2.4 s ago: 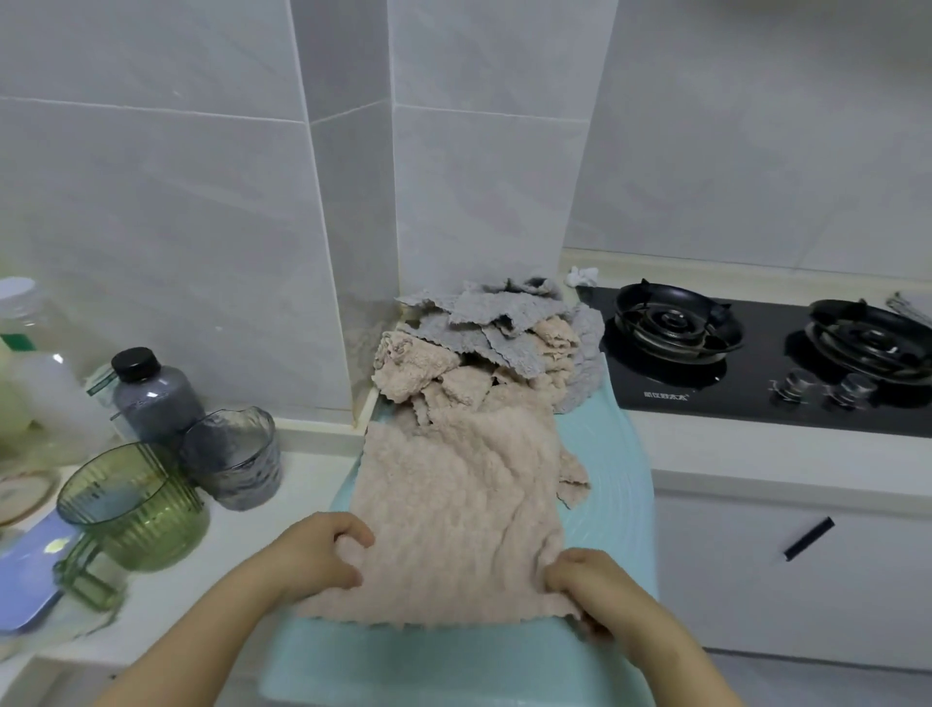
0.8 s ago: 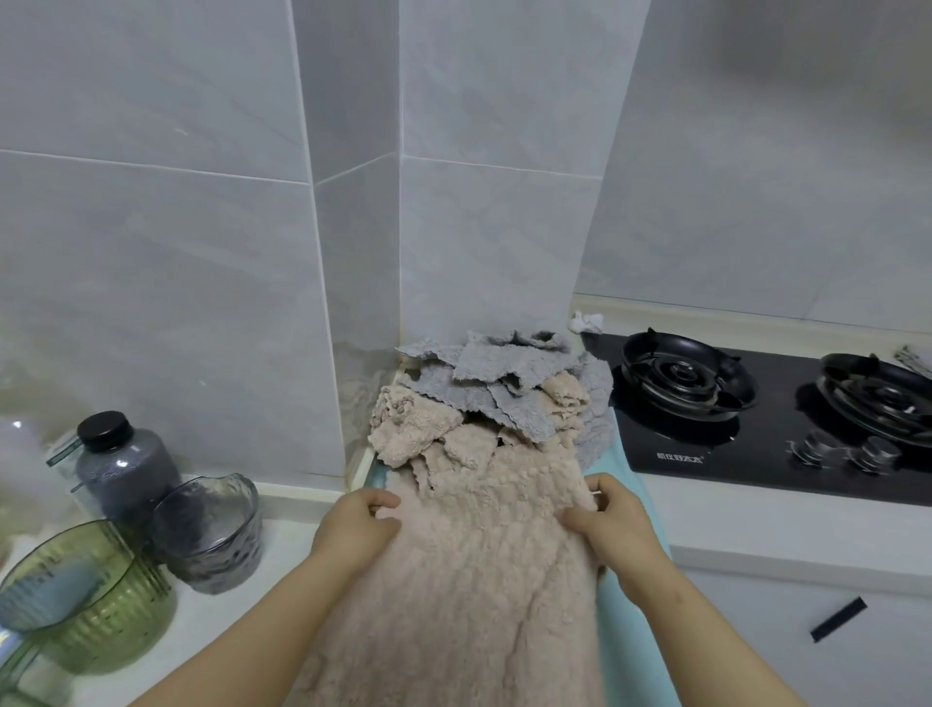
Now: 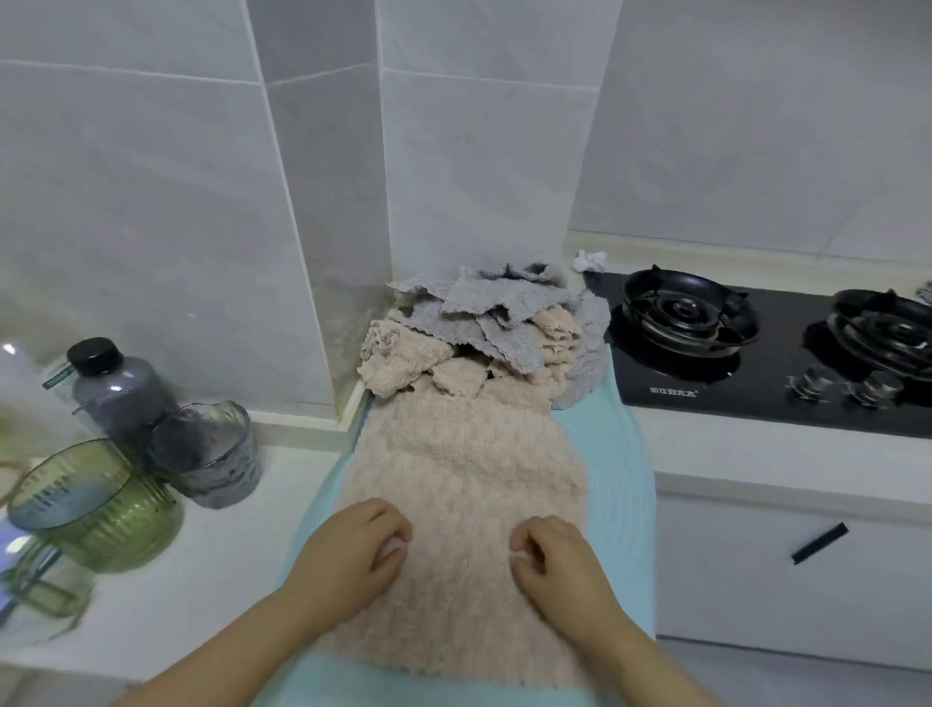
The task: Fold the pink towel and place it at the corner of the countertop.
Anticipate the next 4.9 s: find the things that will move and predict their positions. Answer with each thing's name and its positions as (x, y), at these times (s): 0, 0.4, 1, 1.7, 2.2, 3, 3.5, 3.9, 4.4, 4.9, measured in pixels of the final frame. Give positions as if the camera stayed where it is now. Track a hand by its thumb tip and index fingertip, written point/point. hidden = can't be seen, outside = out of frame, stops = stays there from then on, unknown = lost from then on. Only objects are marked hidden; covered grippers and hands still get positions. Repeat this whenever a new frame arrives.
pink towel: (459, 532) (458, 531) (463, 515) (456, 597) (465, 567) (471, 564) (478, 549) (485, 545) (479, 556) (486, 556)
left hand: (404, 544)/(410, 541) (383, 675)/(390, 602) (320, 624)/(365, 583) (326, 574)/(332, 582) (358, 467)/(360, 470) (393, 472)/(386, 465) (391, 490)/(383, 474) (392, 455)/(377, 446) (389, 525)/(394, 500) (465, 561)/(443, 552)
right hand: (514, 552)/(512, 555) (490, 697)/(482, 612) (553, 658)/(526, 596) (569, 625)/(556, 621) (587, 541)/(592, 560) (582, 529)/(584, 540) (600, 512)/(596, 518) (602, 507)/(607, 509) (583, 529)/(617, 510) (566, 553)/(570, 544)

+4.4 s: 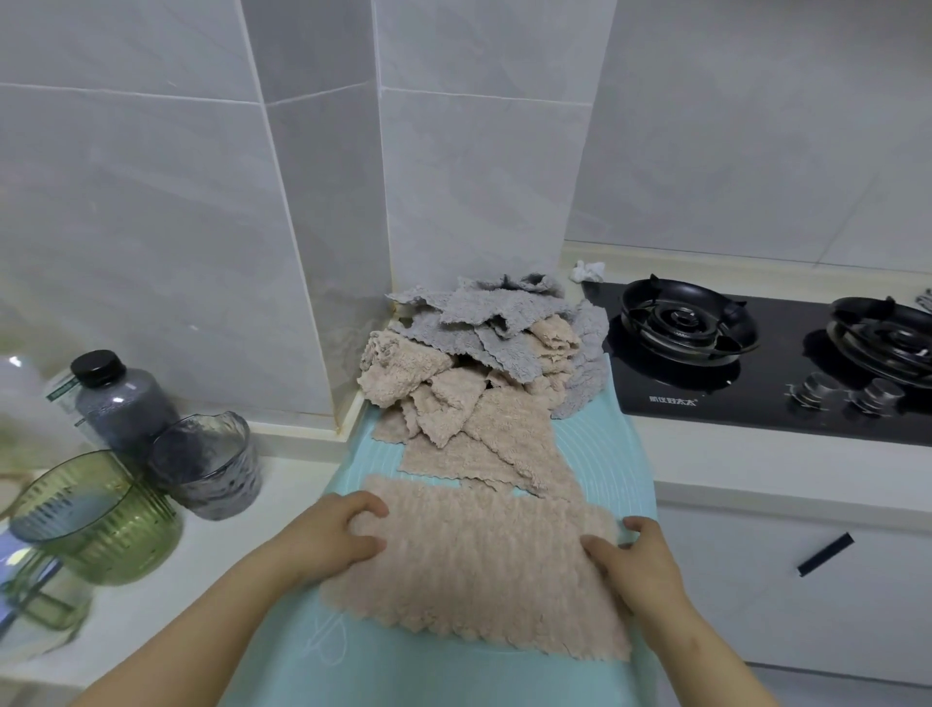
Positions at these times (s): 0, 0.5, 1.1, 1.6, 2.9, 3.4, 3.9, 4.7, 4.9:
pink towel: (478, 566) (484, 566) (411, 553) (395, 551) (855, 578) outside outside outside outside
left hand: (387, 535)/(392, 510) (463, 571)/(442, 563) (424, 454)/(429, 457) (353, 546)/(367, 522) (846, 551)/(833, 520) outside outside outside outside
right hand: (582, 538)/(616, 519) (565, 562)/(569, 554) (442, 493)/(434, 476) (439, 539)/(444, 512) (902, 582)/(903, 544) outside outside outside outside

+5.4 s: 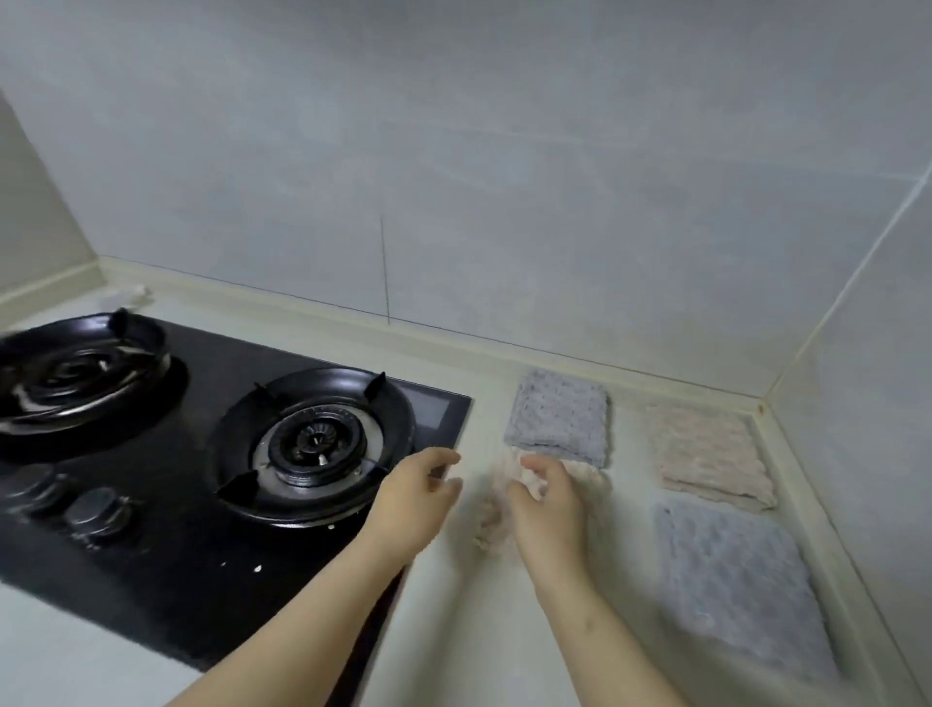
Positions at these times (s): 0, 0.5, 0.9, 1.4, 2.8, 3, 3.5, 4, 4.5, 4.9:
left hand: (457, 477)/(461, 454) outside outside outside outside outside outside outside outside outside
right hand: (513, 482)/(515, 454) outside outside outside outside outside outside outside outside outside

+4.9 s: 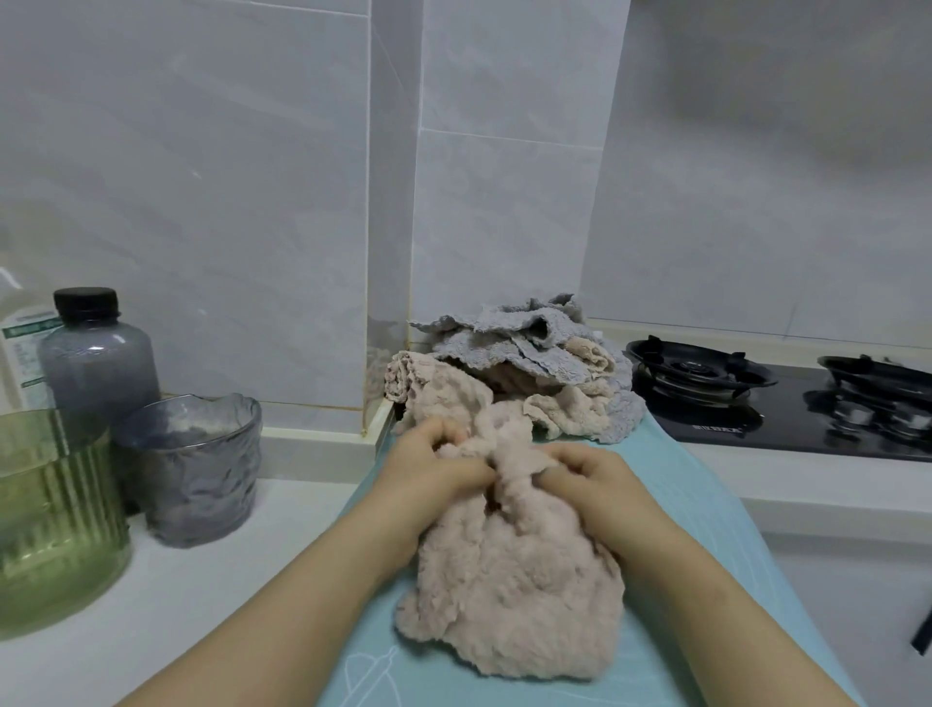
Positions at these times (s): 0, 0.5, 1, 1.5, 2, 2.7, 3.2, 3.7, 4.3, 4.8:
pink towel: (513, 561) (506, 555) (511, 550) (514, 514) (517, 511) (513, 521) (507, 518) (507, 521) (514, 517) (519, 550)
left hand: (502, 484)/(473, 457) (484, 472)/(427, 432) (487, 445)/(464, 448) (387, 415)/(391, 434) (422, 381)/(412, 390) (398, 404)/(395, 392) (461, 426)/(409, 351) (430, 610)/(422, 602) (365, 592)/(359, 609) (357, 616)/(378, 640)
right hand: (525, 474)/(514, 469) (578, 488)/(571, 498) (608, 467)/(595, 473) (685, 442)/(666, 436) (680, 427)/(673, 420) (663, 428)/(669, 426) (609, 430)/(636, 385) (550, 611)/(565, 634) (701, 632)/(656, 600) (739, 650)/(677, 619)

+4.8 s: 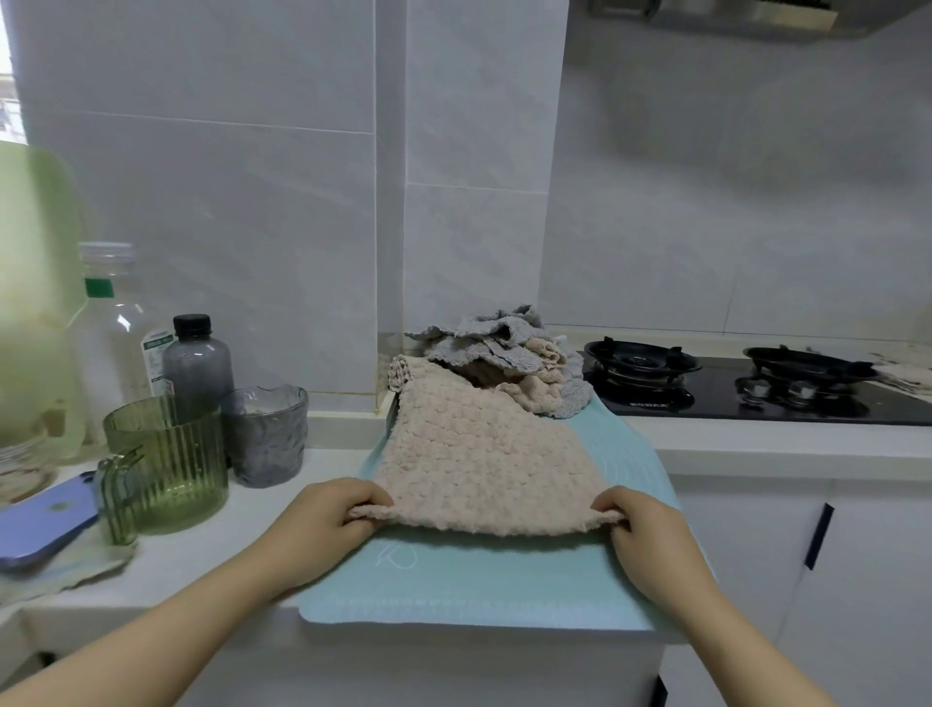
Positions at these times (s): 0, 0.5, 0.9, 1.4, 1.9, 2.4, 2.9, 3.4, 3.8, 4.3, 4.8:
pink towel: (484, 464) (495, 507) (500, 544) (487, 502) (480, 515) (491, 490) (494, 485) (500, 482) (499, 481) (468, 474) (441, 471)
left hand: (385, 512)/(400, 514) (370, 523)/(358, 533) (368, 517)/(347, 527) (370, 448)/(371, 461) (396, 464)/(390, 463) (406, 426)/(414, 424) (441, 447)/(439, 432) (475, 458)/(473, 407) (479, 491)/(482, 458) (399, 426)/(396, 409) (414, 430)/(425, 431)
right hand: (623, 520)/(588, 508) (645, 557)/(647, 561) (675, 592)/(684, 598) (598, 454)/(597, 454) (562, 469)/(579, 481) (601, 438)/(587, 427) (591, 453)/(607, 429) (596, 447)/(602, 417) (591, 476)/(614, 469) (521, 390)/(519, 395) (474, 399)/(465, 414)

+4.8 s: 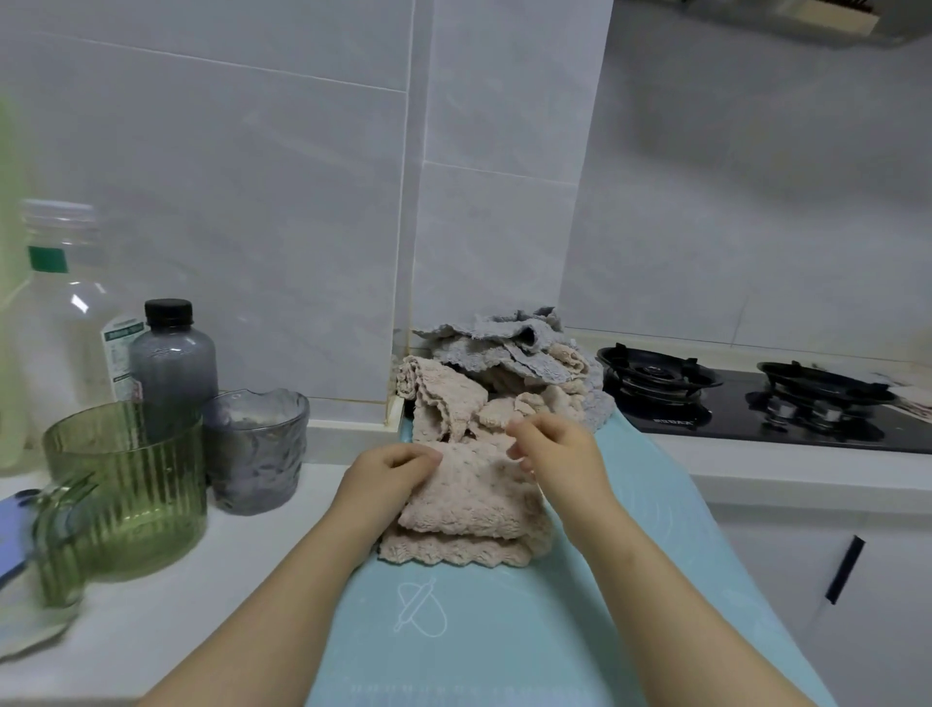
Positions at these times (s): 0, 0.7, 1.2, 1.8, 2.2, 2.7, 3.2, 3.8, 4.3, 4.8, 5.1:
pink towel: (469, 503) (457, 507) (466, 505) (462, 498) (491, 486) (777, 449) outside outside outside outside outside
left hand: (436, 451)/(448, 453) (448, 488)/(449, 454) (444, 491)/(444, 459) (452, 500)/(441, 482) (473, 461)/(443, 432) (739, 435)/(726, 393) outside outside outside outside outside
right hand: (512, 419)/(501, 436) (472, 483)/(472, 454) (502, 477)/(505, 477) (487, 499)/(509, 497) (505, 489)/(495, 477) (802, 451)/(782, 446) outside outside outside outside outside

